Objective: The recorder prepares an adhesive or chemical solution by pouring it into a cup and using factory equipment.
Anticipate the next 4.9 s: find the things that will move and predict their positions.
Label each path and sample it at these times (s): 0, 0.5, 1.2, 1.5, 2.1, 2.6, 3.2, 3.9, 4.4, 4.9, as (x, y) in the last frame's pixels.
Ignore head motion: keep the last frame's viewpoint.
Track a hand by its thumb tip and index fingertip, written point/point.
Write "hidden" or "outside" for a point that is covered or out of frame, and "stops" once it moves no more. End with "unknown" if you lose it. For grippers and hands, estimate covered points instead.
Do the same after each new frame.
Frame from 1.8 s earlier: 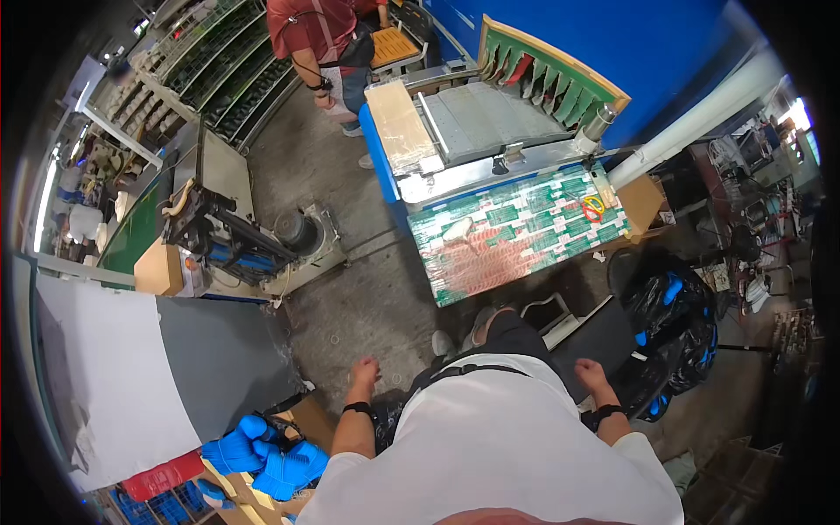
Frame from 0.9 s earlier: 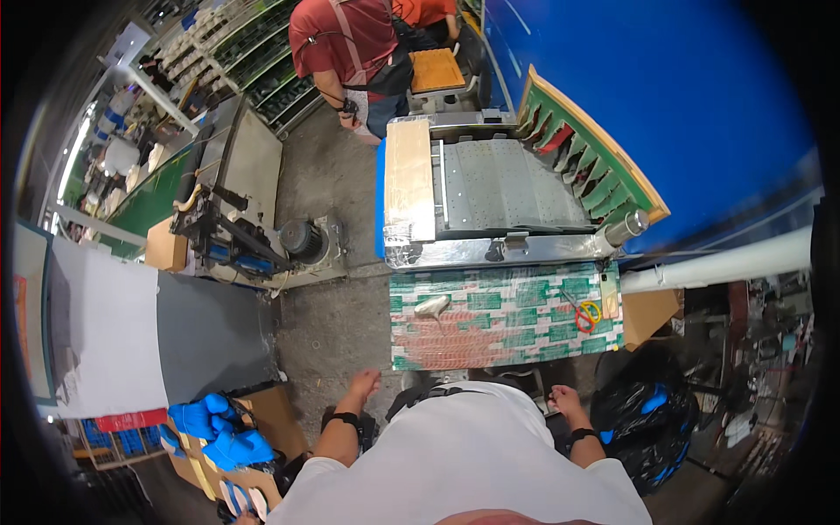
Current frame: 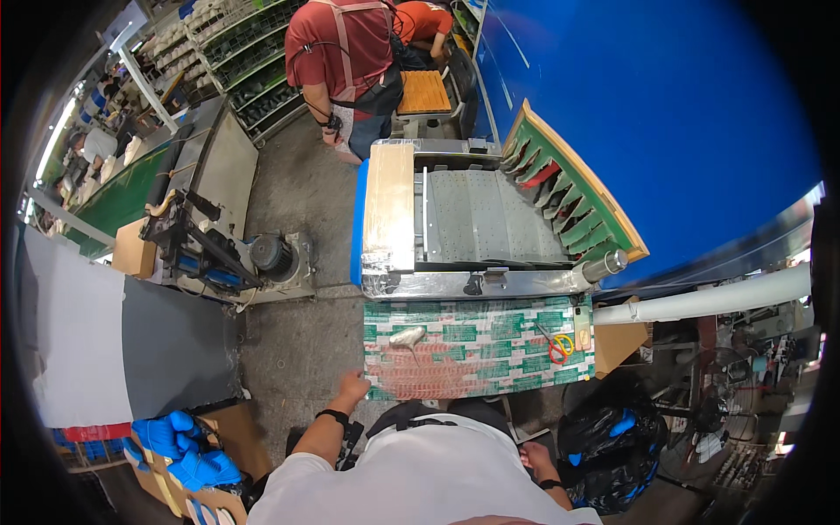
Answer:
black chair with slotted backrest: (535, 444) (535, 444) (535, 444) (535, 444) (500, 476) (490, 472) (495, 482) (477, 428) stops
left hand: (367, 383)/(359, 371) (365, 371)/(361, 363) (361, 364)/(351, 370) (353, 359)/(340, 366) (352, 347)/(334, 353) (356, 349)/(340, 355) (355, 363)/(339, 366) (359, 359)/(344, 362) (360, 371)/(343, 361) (370, 453)/(368, 454)
right hand: (523, 443)/(520, 446) (517, 443)/(514, 445) (485, 469)/(486, 467) (456, 465)/(460, 463) outside outside outside (563, 406)/(562, 405) (562, 359)/(566, 351) (548, 349)/(559, 343)

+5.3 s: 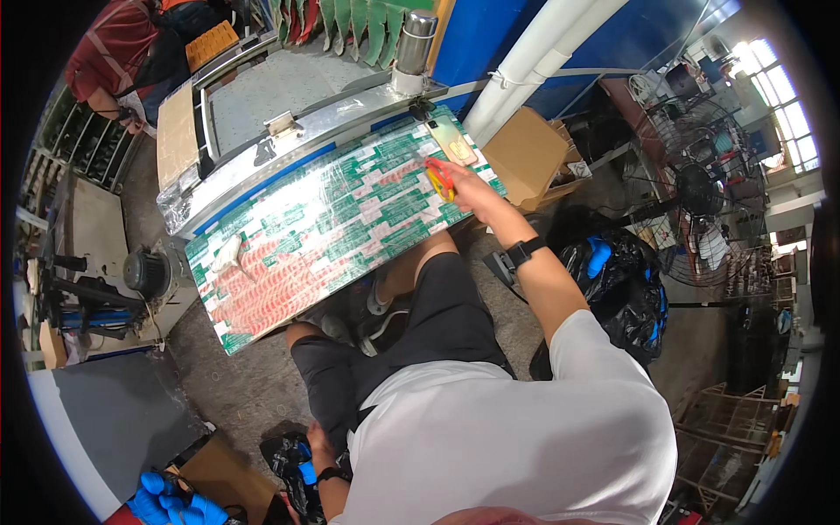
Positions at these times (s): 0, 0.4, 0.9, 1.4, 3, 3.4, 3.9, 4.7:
red and yellow scissors: (438, 180) (553, 109) (583, 71) (549, 58) (527, 81) stops
left hand: (317, 419)/(321, 415) (310, 400)/(315, 399) (306, 407)/(308, 404) (303, 407)/(305, 403) (333, 443)/(322, 432) (350, 446)/(349, 446) (338, 446)/(345, 448) (320, 432)/(336, 433)
right hand: (448, 172)/(437, 167) (586, 106)/(564, 110) (609, 58)/(595, 68) (567, 42)/(554, 50) (504, 284)/(506, 290) (501, 326)/(501, 332) (502, 317)/(502, 325) (411, 311)/(413, 320)

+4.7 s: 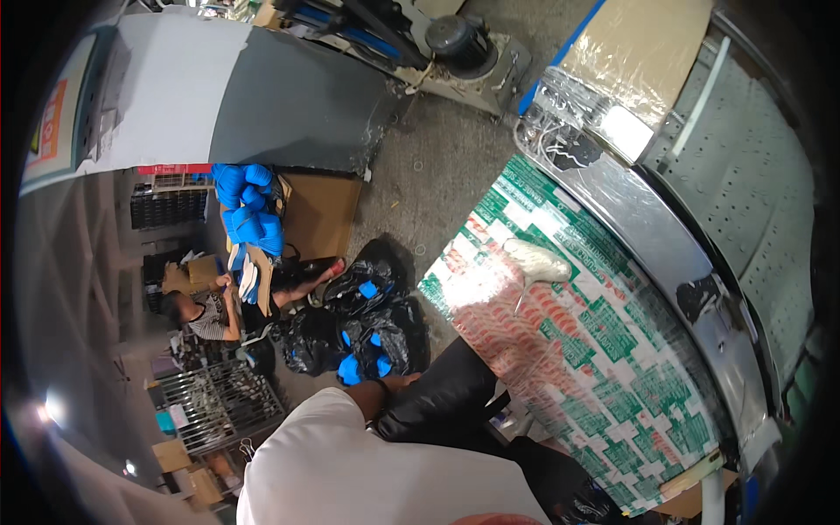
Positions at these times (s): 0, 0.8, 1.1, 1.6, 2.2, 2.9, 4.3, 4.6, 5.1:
left hand: (394, 364)/(401, 369) (417, 274)/(422, 268) (449, 223)/(451, 209) (435, 239)/(435, 225) (443, 237)/(446, 219) (464, 285)/(485, 232) (461, 291)/(479, 236) (465, 289)/(482, 234) (499, 373)/(506, 357)
right hand: (549, 391)/(541, 390) (590, 484)/(593, 478) (588, 484)/(594, 477) (269, 481)/(267, 478) (375, 475)/(372, 466) (718, 469)/(724, 462) unknown

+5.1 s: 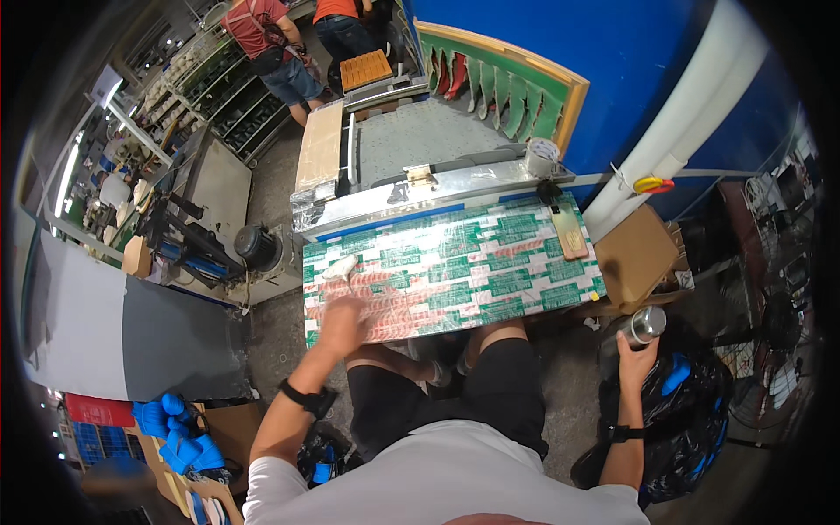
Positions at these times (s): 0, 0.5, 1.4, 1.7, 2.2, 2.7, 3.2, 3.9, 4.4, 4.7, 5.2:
steel thermos bottle: (630, 335) (621, 370) (629, 390) (630, 384) (629, 387) (623, 373) (633, 393) (623, 391) (630, 381) (638, 379) (656, 359)
steel thermos cup lid: (647, 323) (633, 374) (645, 380) (644, 373) (640, 374) (641, 343) (611, 354) (605, 358) (604, 353) (618, 346) (617, 336)
left hand: (376, 324)/(370, 313) (627, 392)/(656, 359) (643, 398)/(665, 370) (637, 390)/(651, 360) (635, 388)/(647, 363) (644, 372)/(639, 344) (608, 372)/(616, 341) (601, 376)/(610, 347) (600, 373)/(610, 343) (616, 371)/(626, 331) (621, 360)/(622, 327)
right hand: (623, 335)/(647, 321) (604, 384)/(630, 368) (631, 379)/(645, 365) (629, 386)/(640, 367) (616, 381)/(635, 367) (609, 383)/(629, 371) (622, 393)/(649, 379) (612, 400)/(639, 370) (614, 389)/(653, 357) (633, 376)/(662, 354) (651, 352)/(689, 329)

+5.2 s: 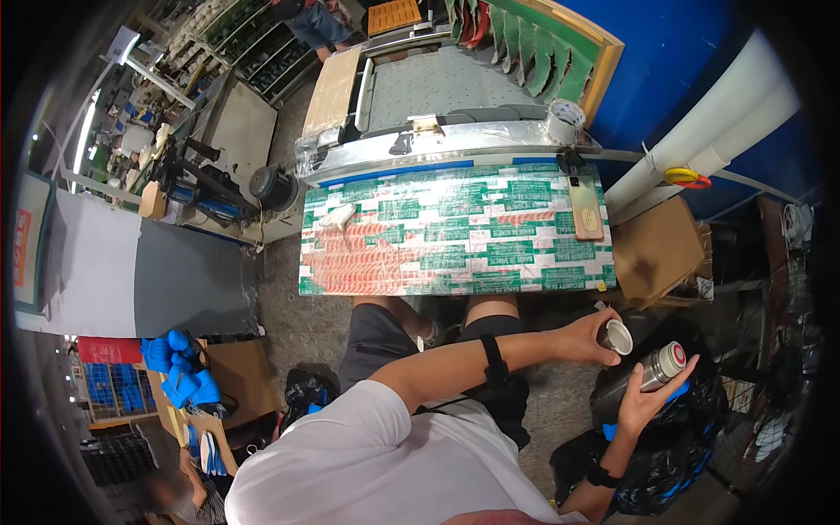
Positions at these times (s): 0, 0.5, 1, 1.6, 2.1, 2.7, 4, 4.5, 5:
steel thermos bottle: (650, 375) (644, 398) (600, 409) (587, 418) (584, 417) (583, 418) (585, 415) (590, 396) (627, 292)
steel thermos cup lid: (614, 337) (621, 362) (592, 362) (584, 367) (581, 368) hidden (582, 366) (584, 359) (556, 302)
left hand: (612, 366)/(622, 328) (609, 386)/(627, 343) (580, 372)/(598, 347) (571, 378)/(591, 355) (565, 380)/(586, 355) unknown
right hand: (646, 367)/(693, 354) (628, 395)/(668, 370) (591, 400)/(615, 367) (580, 406)/(597, 376) (574, 408)/(592, 376) (575, 408)/(593, 375) (578, 406)/(595, 374) (580, 398)/(609, 363) (613, 289)/(668, 257)

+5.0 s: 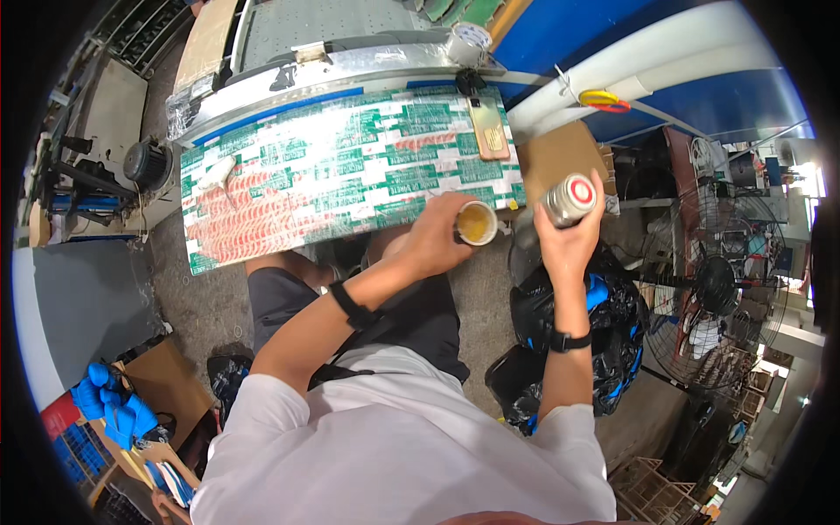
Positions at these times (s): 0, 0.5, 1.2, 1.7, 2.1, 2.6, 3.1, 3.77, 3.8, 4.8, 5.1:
steel thermos bottle: (558, 207) (494, 4) (481, 19) stops
steel thermos cup lid: (475, 224) (332, 213) (302, 206) (289, 205) (282, 200) (277, 205) stops
left hand: (472, 242)/(476, 205) (346, 231)/(331, 190) (318, 225)/(299, 186) (305, 220)/(284, 191) (292, 209)/(273, 187) (276, 236)/(244, 208) (309, 300)/(294, 274) (321, 283)/(310, 259) (321, 283)/(311, 260) (297, 266)/(291, 251) (285, 241)/(259, 217)
right hand: (537, 205)/(593, 173) outside (479, 34)/(519, 24) (356, 278)/(351, 272) (374, 222)/(369, 217) (672, 112)/(677, 75) unknown

